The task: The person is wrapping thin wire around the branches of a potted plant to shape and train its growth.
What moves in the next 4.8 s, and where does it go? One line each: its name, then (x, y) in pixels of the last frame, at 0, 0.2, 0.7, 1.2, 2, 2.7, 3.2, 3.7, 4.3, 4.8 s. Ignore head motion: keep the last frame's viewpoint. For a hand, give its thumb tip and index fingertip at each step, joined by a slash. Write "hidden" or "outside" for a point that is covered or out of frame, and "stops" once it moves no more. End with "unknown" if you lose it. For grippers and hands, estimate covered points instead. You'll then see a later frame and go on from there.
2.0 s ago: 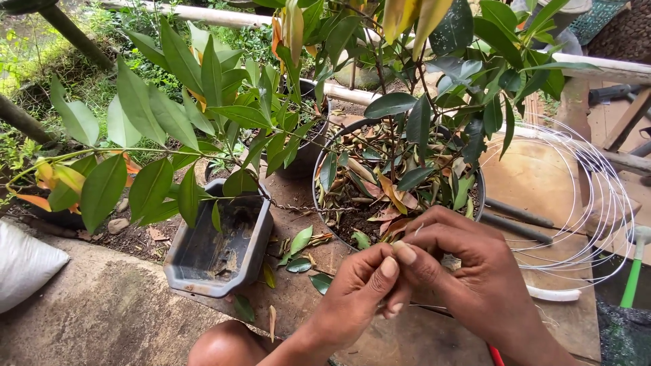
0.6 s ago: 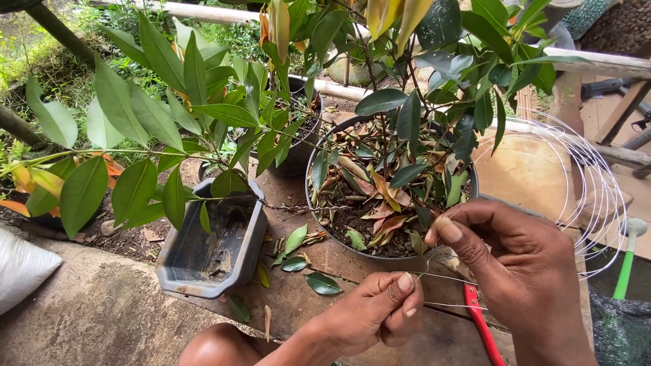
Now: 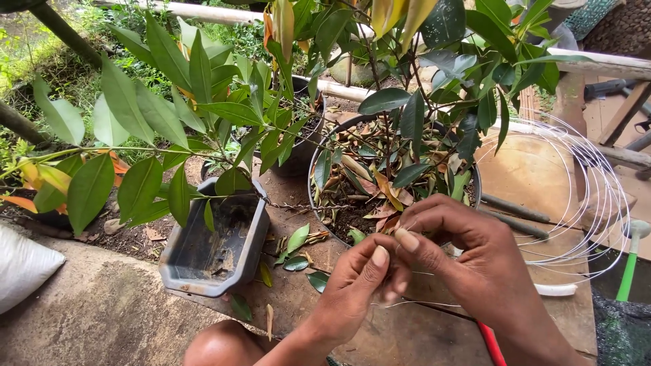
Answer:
short piece of thin silver wire: (405, 262) (404, 264) (406, 268) (398, 259) (397, 243) (316, 279) (300, 276) (271, 281) (256, 276) (259, 272)
left hand: (385, 253)/(406, 256) (385, 248)/(398, 268) (387, 251)/(395, 269) (390, 259)/(396, 281) (392, 255)/(406, 256) (281, 239)/(304, 242) (247, 241)/(267, 233) (169, 259)/(191, 251) (154, 253)/(163, 238) (161, 247)/(179, 233)
right hand: (404, 244)/(404, 250) (401, 243)/(396, 251) (404, 243)/(397, 239) (402, 248)/(396, 242) (390, 247)/(391, 237) (349, 293)/(347, 286) (342, 300)/(340, 291) (348, 316)/(339, 305) (352, 313)/(354, 309) (356, 319)/(357, 311)

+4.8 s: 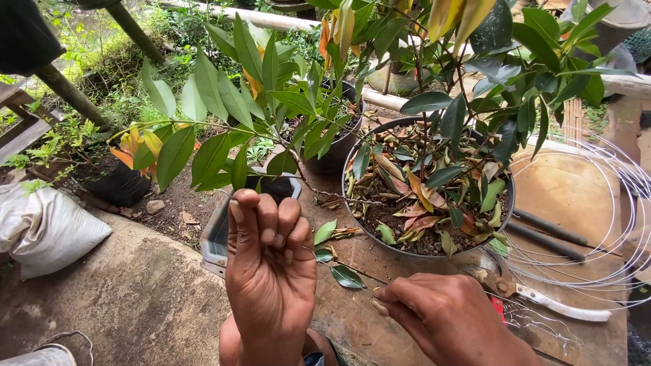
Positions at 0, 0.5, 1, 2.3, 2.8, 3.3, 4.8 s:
short piece of thin silver wire: (307, 249) (371, 234) (394, 238) (399, 252) (409, 246) (480, 238) (417, 245)
left hand: (234, 211)/(252, 200) (336, 212)/(367, 206) (370, 211)/(400, 202) (399, 223)/(396, 221) (407, 221)/(407, 208) (437, 271)/(443, 276) (319, 292)/(342, 277)
right hand: (388, 310)/(389, 302) (413, 292)/(409, 274) (414, 290)/(407, 278) (411, 278)/(404, 261) (416, 271)/(415, 276) (542, 208)/(552, 201) (502, 215)/(490, 199)

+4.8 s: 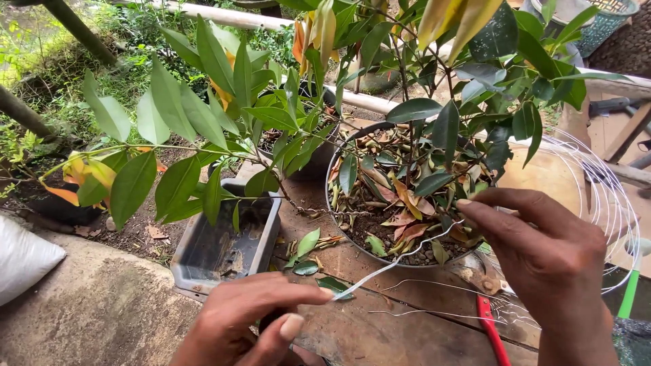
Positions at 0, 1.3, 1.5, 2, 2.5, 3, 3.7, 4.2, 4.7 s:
short piece of thin silver wire: (399, 259) (334, 147) (352, 175) (476, 204) (513, 180) (525, 179) (543, 191) (413, 265) (314, 328)
left hand: (299, 322)/(324, 301) (402, 193)/(402, 160) (402, 192)/(394, 158) (402, 217)/(396, 199) (423, 205)/(432, 190) (419, 213)/(416, 194) (415, 208)/(420, 184) (393, 233)/(390, 224) (392, 302)/(407, 295)
right hand: (479, 220)/(467, 205) (434, 178)/(436, 167) (451, 188)/(450, 170) (589, 244)/(589, 229) (613, 240)/(625, 221) (619, 231)/(628, 219) (635, 235)/(643, 221) (538, 260)/(534, 242) (436, 293)/(422, 280)

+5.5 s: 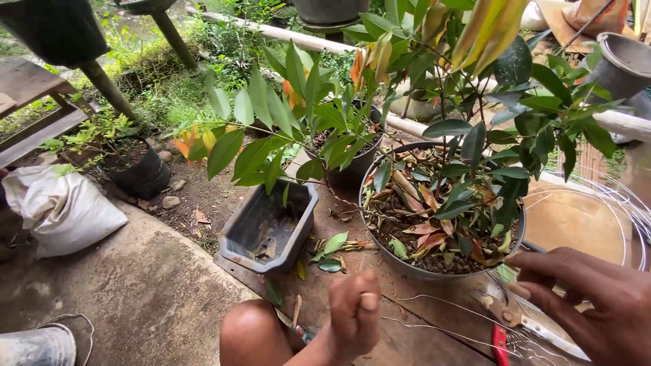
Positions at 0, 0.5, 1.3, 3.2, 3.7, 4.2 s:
short piece of thin silver wire: (364, 296) (472, 330) hidden (355, 215) (354, 202) (411, 314)
left hand: (376, 294)/(376, 305) (445, 330)/(440, 331) (316, 229)/(310, 221) (354, 202)/(334, 211) (349, 215)/(339, 183) (340, 285)/(332, 275)
right hand: (523, 290)/(516, 266) (472, 341)/(465, 321) (437, 298)/(428, 281) (359, 193)/(348, 195) (368, 209)/(367, 189) (449, 271)/(449, 252)

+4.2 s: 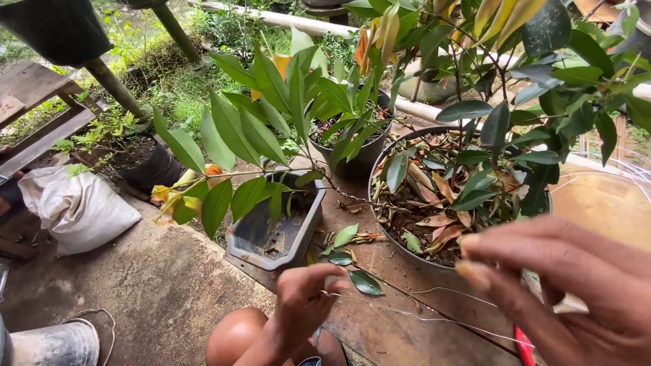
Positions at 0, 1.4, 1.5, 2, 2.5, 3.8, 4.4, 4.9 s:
short piece of thin silver wire: (427, 318) (526, 263) (520, 274) (493, 295) (468, 305) (514, 274) (436, 282) (426, 248)
leafy plant in large round grey pot: (460, 191) (466, 196) (463, 193) (445, 198) (439, 198) stops
left hand: (351, 285)/(342, 275) (384, 219)/(368, 184) (378, 214)/(366, 181) (356, 191)/(364, 160) (354, 177)/(371, 150) (346, 245)/(334, 216) (402, 284)/(408, 279) (418, 274)/(405, 245)
right hand: (470, 274)/(469, 253) (576, 203)/(555, 225) (577, 207)/(548, 225) (537, 252)/(509, 263) (498, 281)/(521, 246) (534, 323)/(498, 315) (473, 281)/(491, 247) (431, 277)/(441, 247)

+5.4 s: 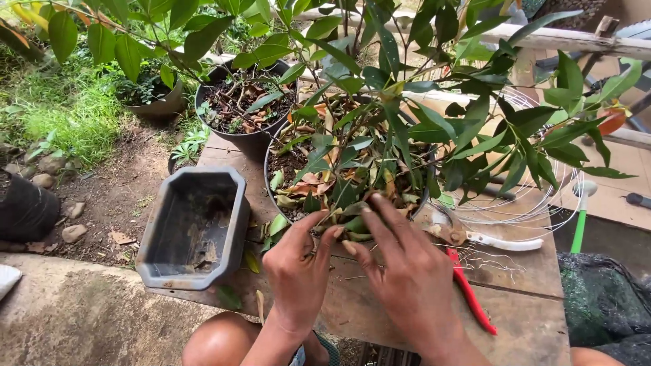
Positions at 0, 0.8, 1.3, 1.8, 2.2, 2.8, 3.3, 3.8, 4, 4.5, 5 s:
short piece of thin silver wire: (348, 211) (362, 195) (362, 193) (362, 192) (363, 199) (354, 186) (348, 180) (335, 200) (346, 195) (348, 200) (352, 188)
left hand: (336, 229)/(322, 212) (349, 242)/(323, 214) (349, 243)/(325, 214) (353, 241)/(323, 209) (352, 242)/(324, 209) (341, 241)/(309, 207) (336, 239)/(306, 207) (335, 236)/(311, 209) (335, 238)/(315, 213) (334, 236)/(318, 214) (326, 233)/(312, 214)
right hand: (355, 244)/(370, 209) (363, 223)/(381, 192) (360, 213)/(377, 187) (410, 181)/(393, 153) (397, 192)/(368, 160) (379, 180)/(369, 144) (361, 167)/(359, 150) (391, 215)/(393, 182) (367, 216)/(369, 180) (361, 215)/(374, 178) (402, 187)/(403, 174)

